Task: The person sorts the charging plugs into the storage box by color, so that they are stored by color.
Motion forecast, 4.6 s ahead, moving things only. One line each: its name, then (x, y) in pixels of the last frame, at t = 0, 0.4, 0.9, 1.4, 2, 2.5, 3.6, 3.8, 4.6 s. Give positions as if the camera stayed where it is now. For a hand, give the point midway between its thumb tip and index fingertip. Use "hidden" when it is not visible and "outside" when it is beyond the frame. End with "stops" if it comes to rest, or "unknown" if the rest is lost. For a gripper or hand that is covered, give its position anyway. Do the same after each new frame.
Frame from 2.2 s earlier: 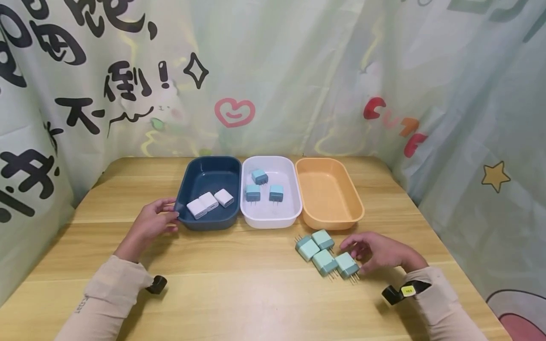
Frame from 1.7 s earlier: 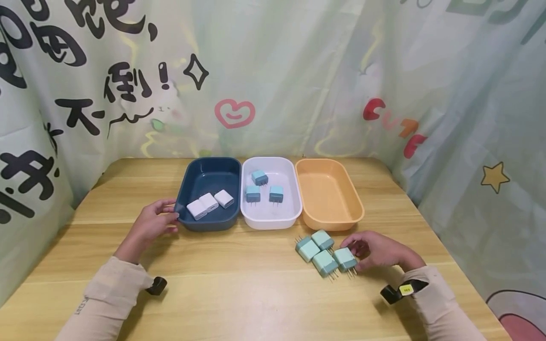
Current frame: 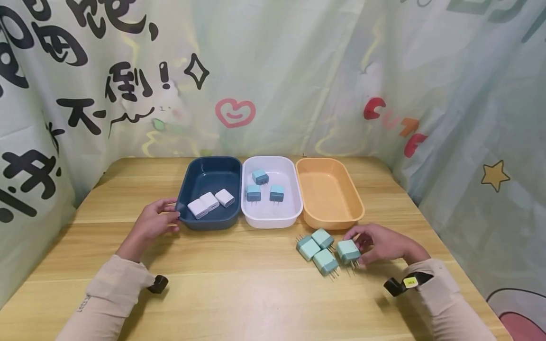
mint green charging plug: (348, 251) (347, 247) (344, 239) (340, 229) (336, 218) (331, 208) (325, 194) (323, 191) (317, 186)
right hand: (357, 254) (355, 250) (352, 242) (348, 232) (344, 221) (340, 211) (333, 197) (331, 194) (324, 188)

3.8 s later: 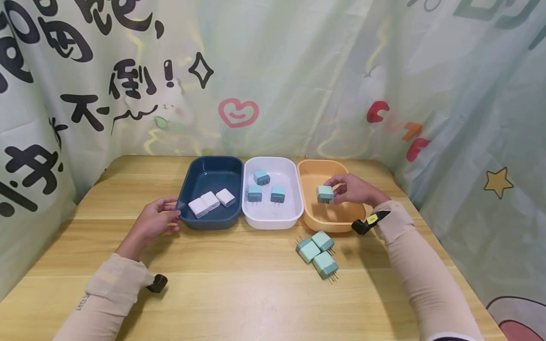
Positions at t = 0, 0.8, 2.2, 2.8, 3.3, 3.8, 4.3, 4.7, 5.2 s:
mint green charging plug: (325, 193) (318, 188) (311, 196) stops
right hand: (333, 196) (326, 190) (331, 192) (336, 197) (337, 204) (338, 213) (341, 227) (340, 242) (336, 256)

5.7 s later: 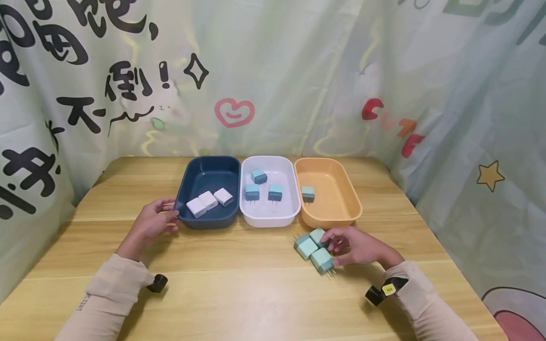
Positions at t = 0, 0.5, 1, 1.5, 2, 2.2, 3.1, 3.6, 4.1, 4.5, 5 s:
mint green charging plug: (322, 260) (322, 260) (322, 261) (323, 262) (323, 263) (323, 259) (326, 252) (324, 242) (324, 234) (324, 225) (324, 214)
right hand: (333, 255) (332, 260) (331, 262) (333, 263) (331, 265) (331, 262) (333, 254) (331, 245) (330, 237) (330, 229) (331, 217)

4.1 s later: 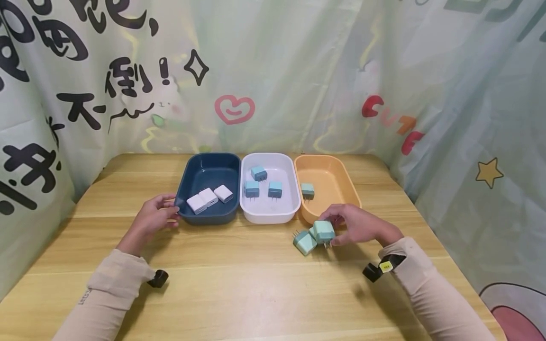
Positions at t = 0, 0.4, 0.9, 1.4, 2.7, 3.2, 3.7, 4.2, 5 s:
mint green charging plug: (323, 231) (324, 222) (324, 211) (323, 203) (324, 189) (322, 186) (323, 186) (331, 197) (331, 197)
right hand: (330, 234) (330, 226) (331, 214) (330, 207) (331, 192) (329, 189) (330, 188) (333, 187) (339, 198)

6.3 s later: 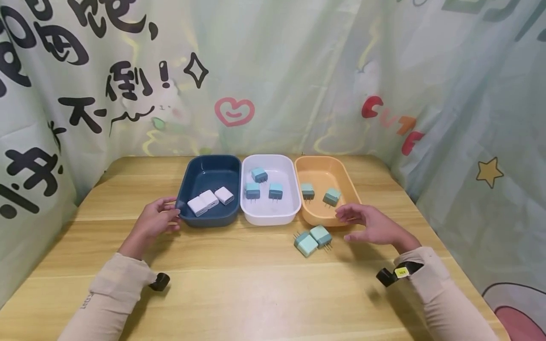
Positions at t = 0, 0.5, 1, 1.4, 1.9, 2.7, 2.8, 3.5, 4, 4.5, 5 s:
mint green charging plug: (321, 236) (321, 236) (319, 241) (319, 241) (319, 242) (324, 241) (325, 241) (325, 235) (324, 226) (323, 214) (321, 203)
right hand: (345, 227) (338, 240) (332, 243) (327, 243) (327, 247) (333, 245) (334, 245) (334, 239) (333, 230) (332, 217) (331, 206)

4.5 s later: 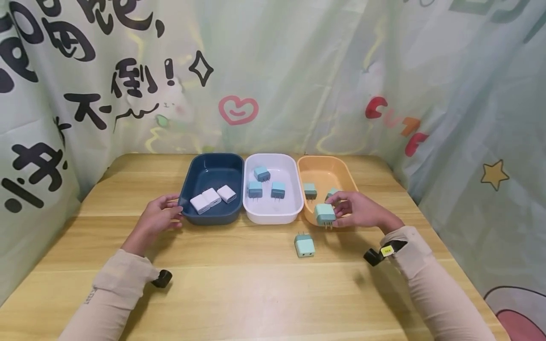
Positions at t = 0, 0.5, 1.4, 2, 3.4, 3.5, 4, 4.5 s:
mint green charging plug: (325, 214) (323, 203) (322, 192) (323, 184) stops
right hand: (335, 216) (333, 206) (332, 194) (332, 187) (333, 189) (332, 191) (329, 203) (326, 215)

